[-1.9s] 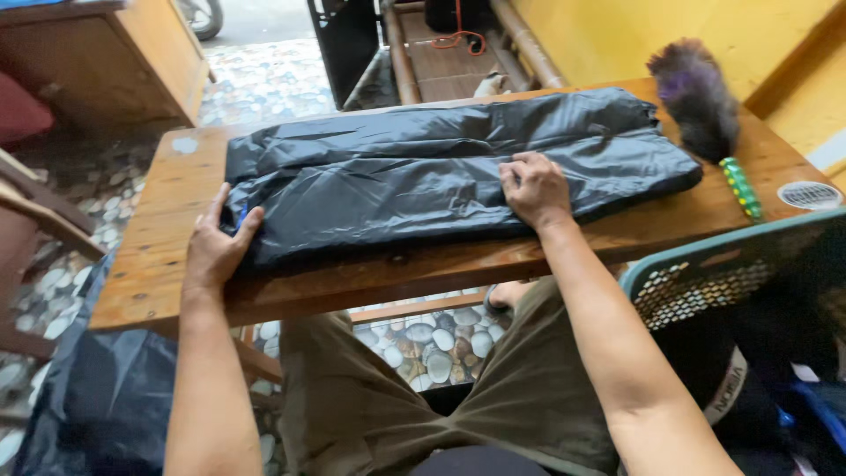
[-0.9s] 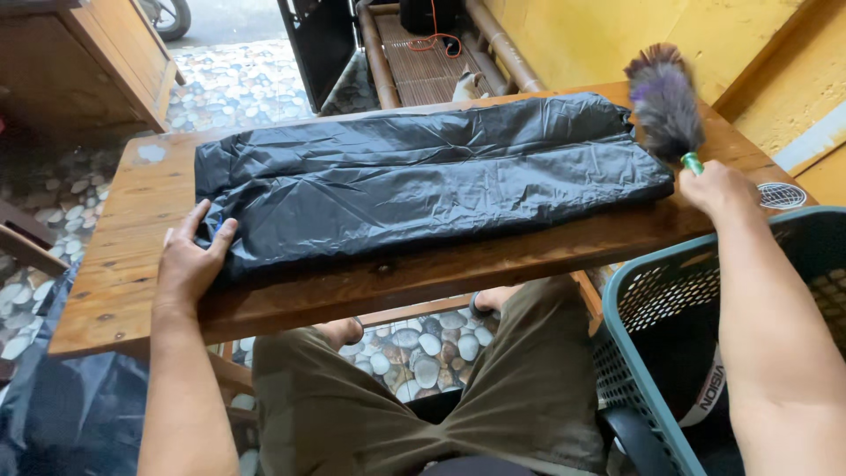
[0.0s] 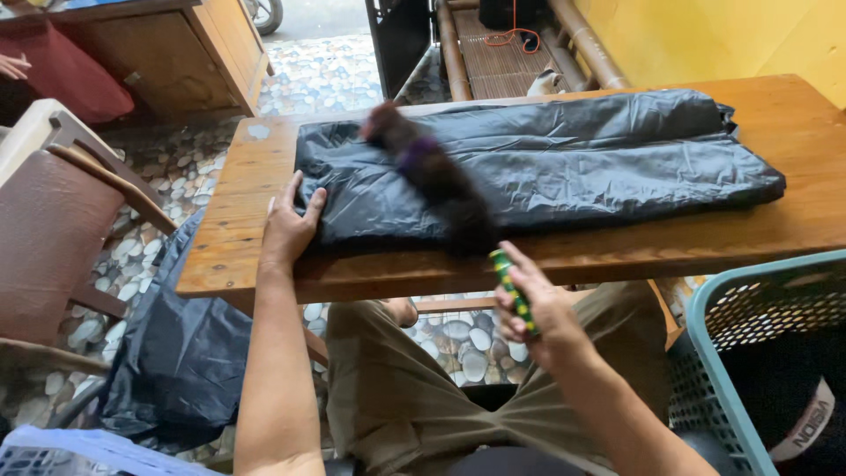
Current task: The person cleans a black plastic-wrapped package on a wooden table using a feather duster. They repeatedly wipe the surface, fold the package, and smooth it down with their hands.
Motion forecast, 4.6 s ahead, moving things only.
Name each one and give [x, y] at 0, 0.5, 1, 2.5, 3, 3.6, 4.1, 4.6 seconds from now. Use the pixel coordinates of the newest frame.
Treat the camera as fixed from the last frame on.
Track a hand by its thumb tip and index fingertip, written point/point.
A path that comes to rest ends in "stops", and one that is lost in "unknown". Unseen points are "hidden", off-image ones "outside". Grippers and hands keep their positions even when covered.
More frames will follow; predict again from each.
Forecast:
black folded raincoat: [529, 168] [529, 168] [529, 168] [499, 172] [489, 181] [499, 165] [507, 171] [506, 176]
feather duster with green handle: [460, 214] [407, 244] [592, 200] [805, 135] [805, 116] [801, 111] stops
left hand: [323, 200]/[302, 182] [342, 213]/[333, 197] [344, 210]/[323, 185] [316, 168]/[273, 175] [319, 148]/[279, 170] [320, 138]/[313, 152] [318, 155]/[311, 160] [306, 159]/[307, 160]
right hand: [514, 275]/[505, 247] [478, 314]/[462, 282] [581, 265]/[591, 243] [824, 207]/[832, 195] [797, 129]/[833, 121] [676, 125]/[689, 143] [690, 139]/[692, 145] [700, 141]/[698, 144]

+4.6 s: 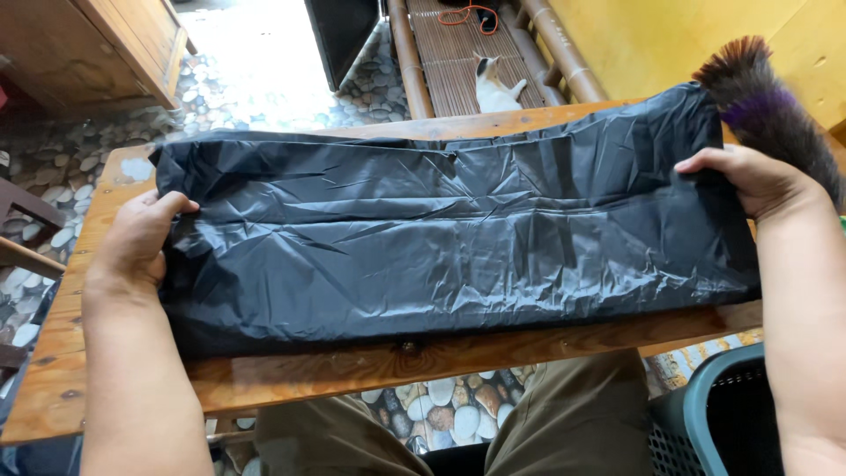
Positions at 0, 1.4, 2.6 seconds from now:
black folded raincoat: [456, 231] [439, 209] [453, 198]
left hand: [191, 211]/[193, 211] [184, 318]/[187, 263] [292, 208]/[267, 193]
right hand: [680, 176]/[677, 177] [631, 275]/[604, 212] [632, 128]/[646, 130]

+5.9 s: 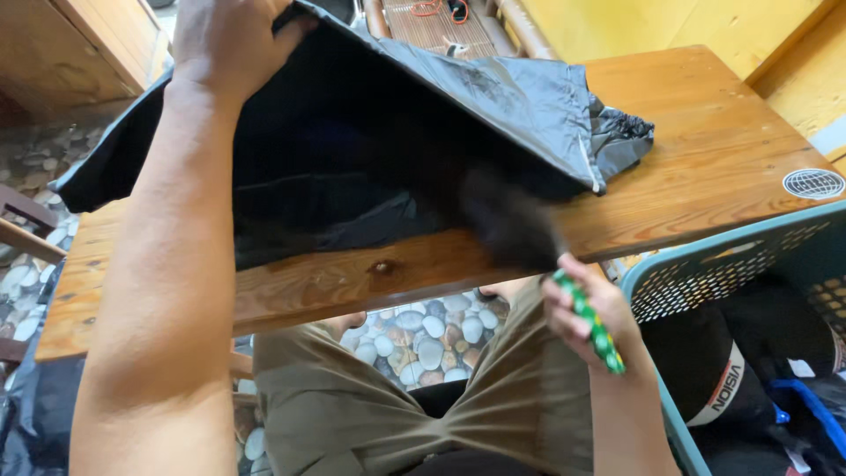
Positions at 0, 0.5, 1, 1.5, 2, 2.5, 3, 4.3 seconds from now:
black folded raincoat: [383, 145] [379, 142] [407, 144] [410, 159] [382, 161] [399, 158] [364, 161] [382, 158]
feather duster with green handle: [509, 225] [555, 213] [441, 256] [440, 243] [353, 245] [220, 294] [585, 139] hidden
left hand: [313, 31]/[290, 18] [332, 64]/[299, 63] [367, 144]/[338, 139] [168, 285]/[166, 230] [119, 127]/[105, 119] [131, 125]/[121, 105] [125, 253]/[140, 209] [196, 255]/[150, 167]
right hand: [568, 266]/[571, 304] [555, 242]/[535, 280] [474, 292]/[472, 320] [456, 320]/[460, 267] [395, 334]/[396, 281] [323, 371]/[303, 319] [722, 217]/[682, 164] unknown

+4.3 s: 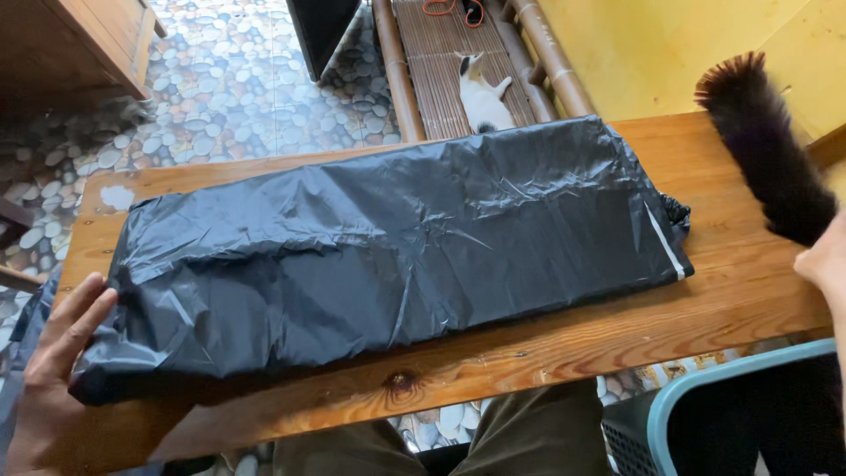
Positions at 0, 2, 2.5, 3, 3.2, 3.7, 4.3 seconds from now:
black folded raincoat: [397, 251] hidden [443, 252] [447, 241] [448, 237] [431, 253] [440, 264]

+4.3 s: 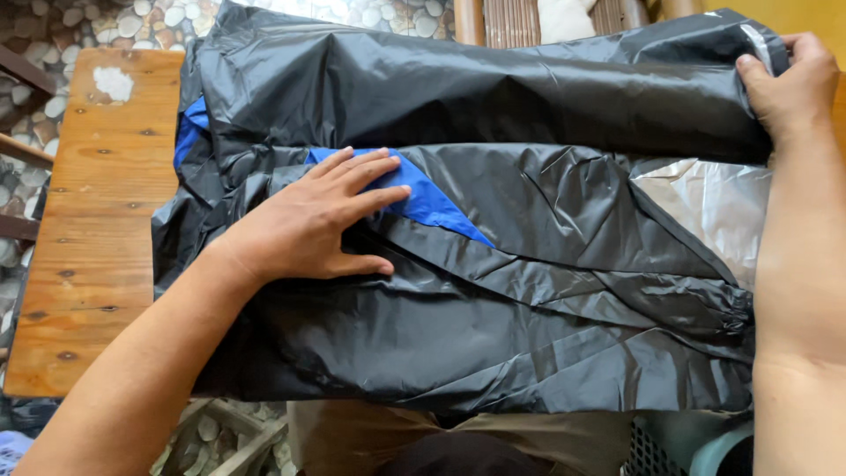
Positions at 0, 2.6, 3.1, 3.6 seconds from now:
black folded raincoat: [482, 218] [477, 225] [510, 217] [502, 211]
left hand: [392, 278]/[412, 196] [265, 202]/[231, 210] [260, 35]/[227, 36] [231, 31]/[207, 38]

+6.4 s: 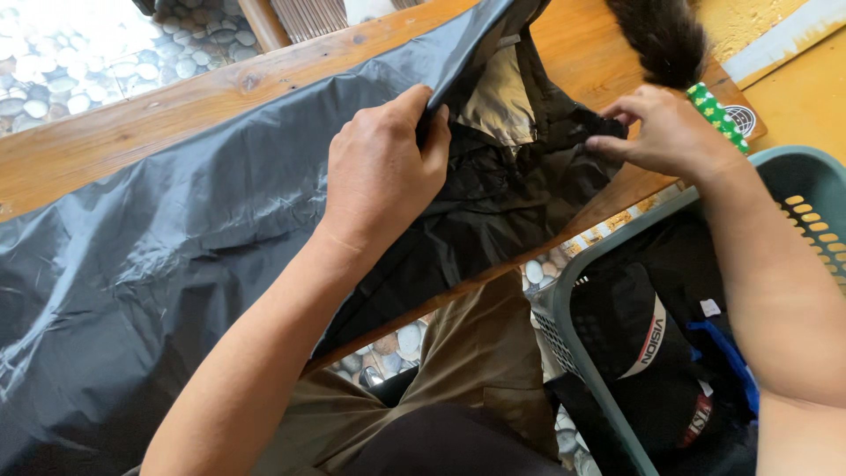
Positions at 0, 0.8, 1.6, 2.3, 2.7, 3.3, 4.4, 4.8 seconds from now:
black folded raincoat: [264, 245] [250, 244] [277, 233] [295, 239] [289, 230] stops
left hand: [439, 122]/[411, 148] [446, 125]/[423, 142] [477, 203]/[475, 209] [472, 301]/[469, 229] [169, 309]/[94, 260] [79, 243]/[42, 207] [16, 253]/outside [17, 256]/outside
right hand: [592, 150]/[608, 128] [546, 133]/[524, 108] [478, 156]/[474, 155] [590, 102]/[587, 78] [506, 117]/[510, 63] [451, 129]/[453, 86] [138, 224]/[138, 166] [420, 80]/[440, 45]

